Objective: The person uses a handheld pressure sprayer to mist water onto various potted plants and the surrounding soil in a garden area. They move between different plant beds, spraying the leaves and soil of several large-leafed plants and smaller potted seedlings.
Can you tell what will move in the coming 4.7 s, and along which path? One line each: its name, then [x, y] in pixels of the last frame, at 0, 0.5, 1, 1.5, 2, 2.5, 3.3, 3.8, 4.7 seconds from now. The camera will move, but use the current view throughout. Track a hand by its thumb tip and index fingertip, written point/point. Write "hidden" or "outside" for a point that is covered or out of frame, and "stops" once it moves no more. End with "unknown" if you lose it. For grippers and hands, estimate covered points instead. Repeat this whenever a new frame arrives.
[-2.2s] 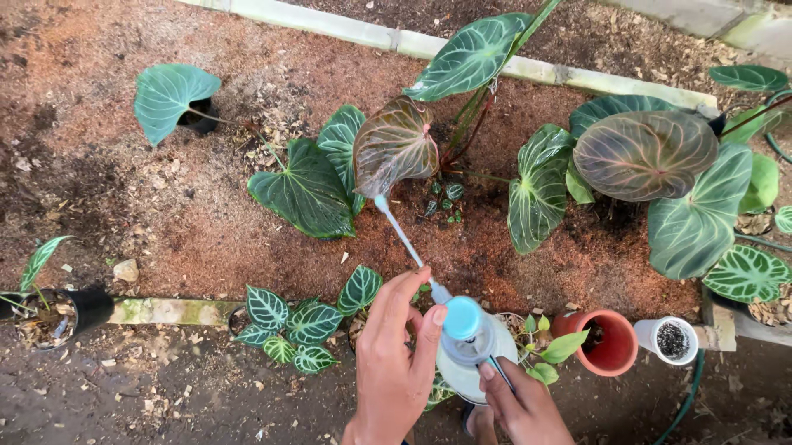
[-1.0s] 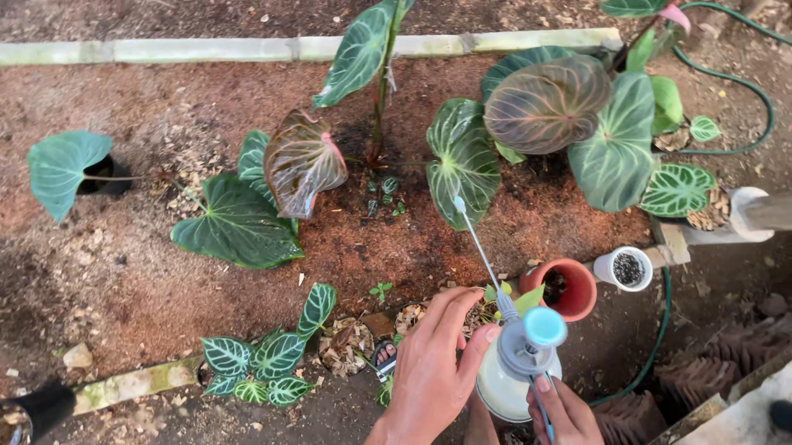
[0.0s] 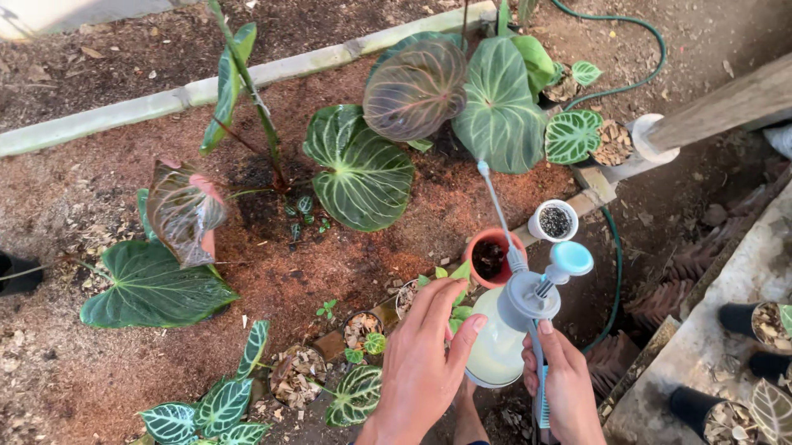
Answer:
handheld pressure sprayer with blue pump knob: [510, 324] [579, 335] [599, 361] [584, 351] [512, 362] [468, 350] [488, 354] [581, 365] [625, 320]
left hand: [480, 321]/[462, 283] [579, 321]/[557, 291] [610, 353]/[595, 331] [612, 324]/[602, 305] [478, 366]/[461, 360] [437, 382]/[399, 376] [449, 359]/[420, 340] [638, 332]/[620, 305] [717, 280]/[684, 242]
right hand: [546, 323]/[525, 346] [603, 344]/[588, 368] [617, 374]/[610, 393] [606, 364]/[601, 379] [517, 381]/[520, 378] [461, 371]/[473, 366] [487, 370]/[495, 370] [561, 371]/[558, 376] [630, 328]/[615, 342]

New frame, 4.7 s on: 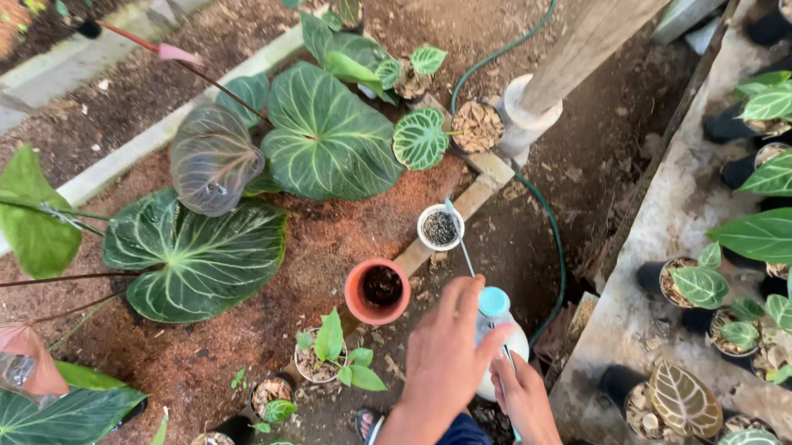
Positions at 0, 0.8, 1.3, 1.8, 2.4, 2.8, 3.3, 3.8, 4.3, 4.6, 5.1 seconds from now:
handheld pressure sprayer with blue pump knob: [497, 344] [501, 244] [500, 219] [502, 235] [481, 261] [515, 230] [503, 182] [482, 144] [487, 150] [502, 170] [535, 222]
left hand: [507, 331]/[476, 283] [484, 251]/[462, 224] [471, 256]/[454, 233] [462, 245]/[447, 232] [414, 251]/[411, 252] [434, 234]/[428, 232] [503, 137]/[468, 110] [497, 113]/[468, 96] [486, 110]/[459, 97] [506, 111]/[478, 96] [568, 133]/[547, 135]
right hand: [499, 355]/[490, 371] [509, 236]/[504, 261] [508, 201]/[505, 224] [510, 239]/[514, 266] [495, 273]/[501, 295] [531, 228]/[534, 257] [506, 165]/[514, 195] [478, 133]/[489, 158] [492, 149]/[500, 172] [508, 168]/[514, 193] [517, 261]/[519, 259]

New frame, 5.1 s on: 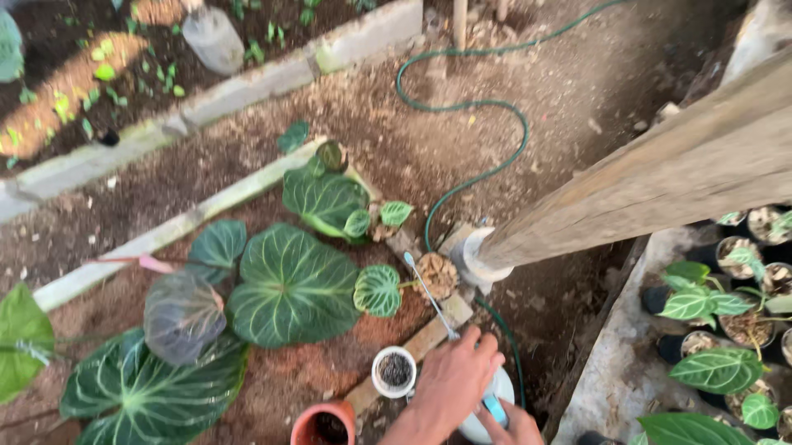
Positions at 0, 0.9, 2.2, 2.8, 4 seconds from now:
handheld pressure sprayer with blue pump knob: [488, 398] outside outside outside outside
left hand: [505, 354]/[488, 347] outside outside outside outside
right hand: [478, 414]/[483, 408] outside [737, 322]/[718, 335] [727, 161]/[710, 168] [575, 17]/[567, 32]

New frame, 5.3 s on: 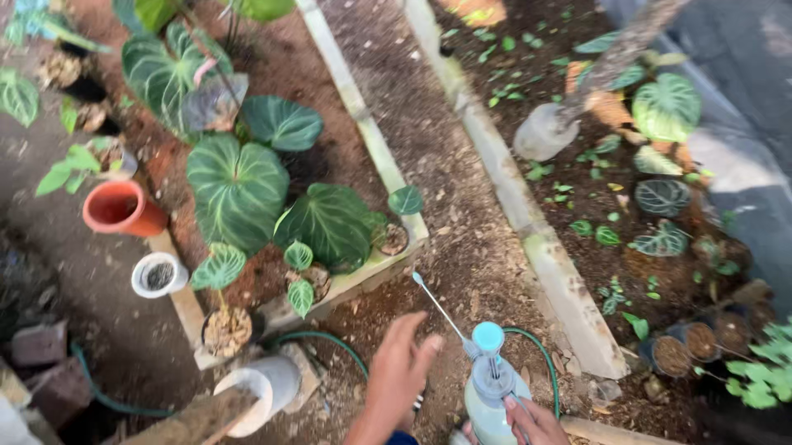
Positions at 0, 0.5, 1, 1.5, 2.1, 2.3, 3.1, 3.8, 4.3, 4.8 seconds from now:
handheld pressure sprayer with blue pump knob: [496, 393] [503, 280] [488, 220] [510, 243] [498, 213] [497, 200] [474, 204] [482, 215] [446, 259] [432, 278]
left hand: [437, 338]/[420, 311] [386, 229]/[380, 230] [340, 203]/[342, 219] [381, 179]/[373, 158] [363, 171]/[362, 169] [364, 169]/[361, 168] [365, 164]/[362, 164] [367, 165]/[360, 158] [318, 251]/[310, 242] [318, 260]/[313, 252]
right hand: [510, 398]/[511, 422] [506, 285]/[502, 289] [501, 234]/[504, 241] [526, 251]/[525, 256] [510, 221]/[508, 228] [509, 207]/[509, 216] [479, 210]/[478, 218] [497, 223]/[496, 233] [457, 271]/[459, 276] [434, 285]/[444, 301]

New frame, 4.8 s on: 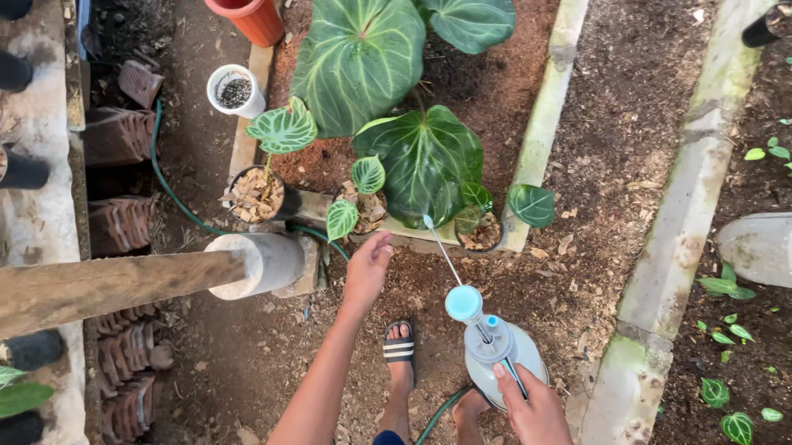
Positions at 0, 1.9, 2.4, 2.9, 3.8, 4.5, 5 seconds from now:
handheld pressure sprayer with blue pump knob: [500, 354] hidden hidden [492, 367] [522, 280] [521, 184] [489, 151]
left hand: [387, 247]/[387, 232] [372, 207]/[388, 210] [376, 207]/[392, 209] [382, 209]/[397, 207] [434, 183]/[438, 174] [407, 138]/[413, 132] [394, 82]/[398, 77]

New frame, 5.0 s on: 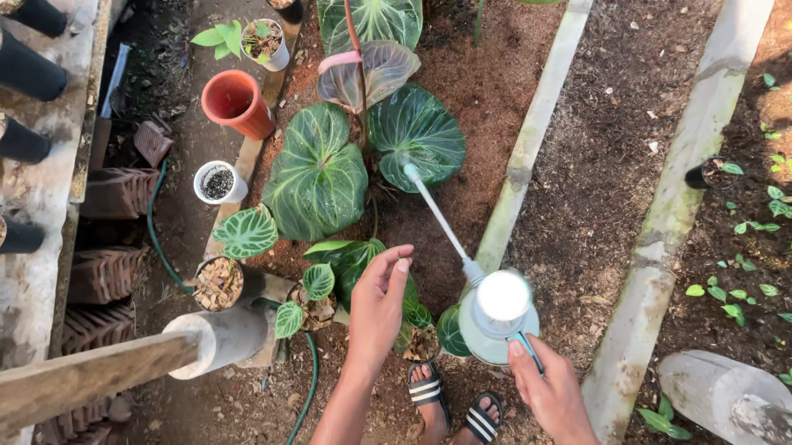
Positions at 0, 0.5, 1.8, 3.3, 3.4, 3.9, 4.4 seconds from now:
handheld pressure sprayer with blue pump knob: [499, 321] [501, 282] [537, 126] [525, 186] [522, 198] [521, 228] [503, 222]
left hand: [405, 262]/[409, 250] [405, 209]/[407, 196] [353, 29]/outside [413, 27]/outside [432, 26]/outside [425, 164]/[420, 149] [425, 174]/[419, 167]
right hand: [515, 343]/[509, 368] [517, 304]/[513, 316] [559, 140]/[559, 156] [539, 204]/[536, 214] [537, 216]/[534, 224] [528, 239]/[533, 246] [505, 229]/[515, 243]

